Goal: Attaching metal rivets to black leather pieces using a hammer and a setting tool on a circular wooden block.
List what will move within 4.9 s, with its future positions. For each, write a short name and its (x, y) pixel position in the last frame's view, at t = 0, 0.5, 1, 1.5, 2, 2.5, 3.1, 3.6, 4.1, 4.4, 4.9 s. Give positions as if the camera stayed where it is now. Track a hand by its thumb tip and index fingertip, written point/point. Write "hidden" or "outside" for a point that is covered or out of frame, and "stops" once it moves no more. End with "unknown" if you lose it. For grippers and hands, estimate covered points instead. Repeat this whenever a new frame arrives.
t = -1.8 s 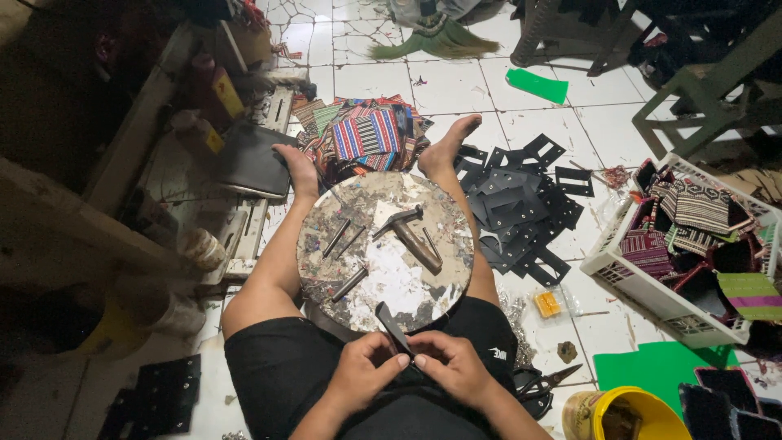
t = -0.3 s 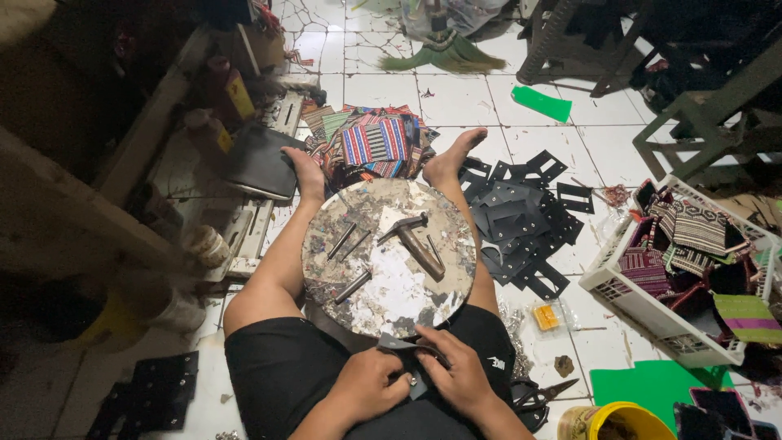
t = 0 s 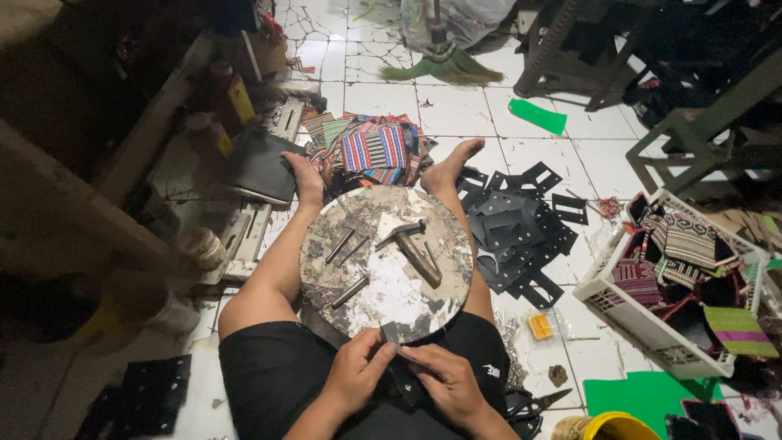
black leather piece with slot: (401, 361) (408, 350) (418, 341) (436, 353) (420, 348) (425, 343) (123, 412) (118, 407) stops
left hand: (392, 346)/(375, 358) (409, 368)/(399, 368) (411, 354)/(393, 361) (397, 327)/(388, 342) (392, 325)/(396, 324) (387, 331)/(393, 326) (133, 417)/(109, 439) (205, 397)/(174, 393) (209, 369)/(190, 364) (245, 344)/(216, 337) (247, 346)/(215, 340)
right hand: (417, 368)/(403, 351) (405, 385)/(412, 358) (417, 356)/(429, 369) (462, 323)/(463, 333) (441, 319)/(437, 319) (443, 323)/(441, 321) (477, 319)/(480, 316) (449, 341)/(472, 312) (448, 336)/(468, 291) (451, 332)/(477, 292) (469, 308)/(495, 282)

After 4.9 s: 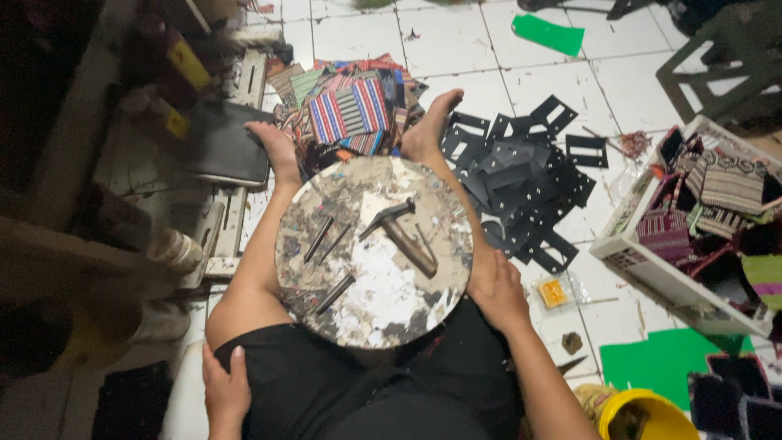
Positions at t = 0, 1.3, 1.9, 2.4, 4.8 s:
left hand: (236, 351)/(203, 346) (111, 409)/(159, 378) (242, 207)/(246, 210) (273, 206)/(260, 208) (203, 172)/(196, 184)
right hand: (470, 285)/(499, 252) (473, 228)/(467, 221) (469, 231)/(474, 223) (468, 227)/(472, 221) (473, 240)/(483, 228)

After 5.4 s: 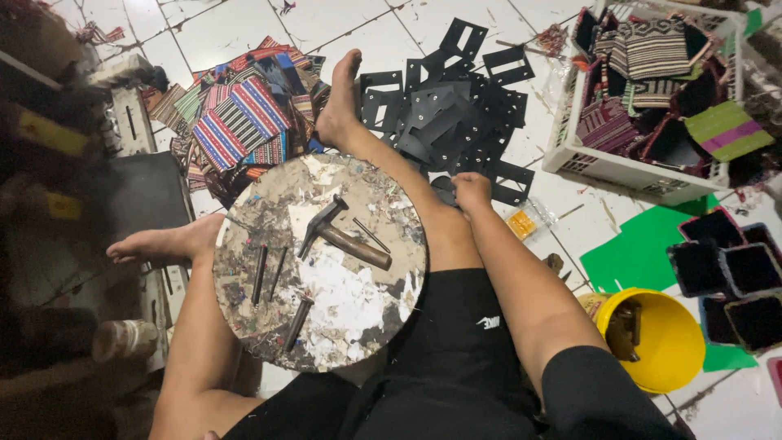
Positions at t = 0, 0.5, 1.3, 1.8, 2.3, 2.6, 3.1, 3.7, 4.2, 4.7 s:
black leather piece with slot: hidden (455, 132) (452, 134) (465, 121) (316, 336) (330, 338) (352, 348) (352, 357) stops
left hand: (118, 246)/(117, 259) (133, 230)/(117, 245) (131, 239)/(116, 247) (114, 237)/(121, 244) (100, 245)/(121, 259) (99, 248)/(115, 257) (105, 247)/(120, 259) (105, 214)/(122, 256) (96, 248)/(116, 261) (103, 242)/(120, 257)
right hand: (454, 176)/(454, 175) (445, 140)/(472, 146) (444, 147)/(461, 147) (463, 137)/(467, 128) (342, 412)/(322, 388) (353, 365)/(345, 346) (367, 347)/(372, 352) (364, 361)/(360, 360) (365, 359)/(367, 358) (365, 357)/(370, 355)

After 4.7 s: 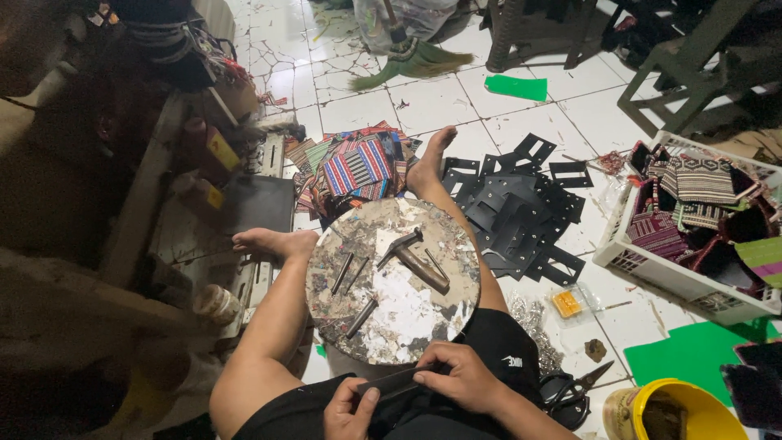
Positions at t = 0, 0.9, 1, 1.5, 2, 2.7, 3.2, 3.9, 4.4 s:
black leather piece with slot: (393, 384) (392, 390) (392, 389) (405, 362) (400, 350) (405, 341) (412, 340) stops
left hand: (238, 234)/(236, 252) (233, 234)/(223, 246) (233, 235)/(223, 246) (227, 237)/(203, 247) (366, 362)/(355, 340) (370, 360)/(363, 341) outside outside outside
right hand: (416, 374)/(420, 375) (422, 376)/(428, 374) (424, 374)/(428, 371) (450, 339)/(450, 324) (480, 337)/(492, 308) (550, 330)/(552, 332) (509, 308)/(518, 315) (517, 303)/(528, 312) (517, 305)/(528, 312)

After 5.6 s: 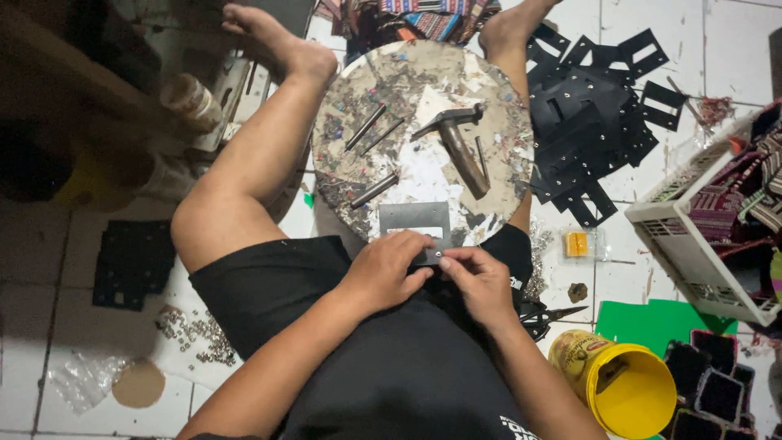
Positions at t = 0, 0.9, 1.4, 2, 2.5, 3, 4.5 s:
black leather piece with slot: (415, 231) (433, 251) (430, 256) (429, 271) (436, 263) (439, 271) (431, 235)
left hand: (427, 274)/(433, 245) (402, 242)/(411, 222) (452, 292)/(437, 230) (418, 259)/(431, 249) (421, 265)/(433, 255) (439, 280)/(447, 268) (297, 255)/(295, 246)
right hand: (443, 260)/(447, 251) (472, 255)/(477, 246) (447, 275)/(449, 264) (446, 268)/(450, 259) (440, 270)/(443, 261) (447, 274)/(454, 244) (452, 212)/(453, 213)

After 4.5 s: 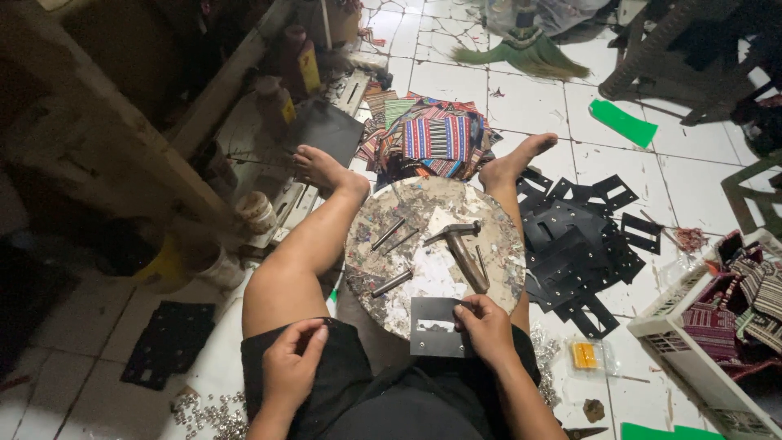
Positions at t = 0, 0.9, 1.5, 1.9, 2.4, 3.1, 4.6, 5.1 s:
black leather piece with slot: (440, 326) (456, 323) (473, 322) (470, 323) (453, 326) (442, 321) stops
small metal rivet: hidden hidden hidden outside (268, 415) (382, 354) hidden (427, 322)
left hand: (323, 333)/(322, 325) (171, 425)/(164, 418) outside outside outside (376, 359)/(376, 352) (425, 329)/(420, 306) (425, 324)/(428, 308)
right hand: (458, 307)/(459, 308) (466, 309)/(476, 302) (480, 300)/(497, 297) (477, 299)/(493, 298) (473, 303)/(485, 290) (411, 375)/(408, 348) (435, 322)/(436, 317) (433, 319)/(434, 315)

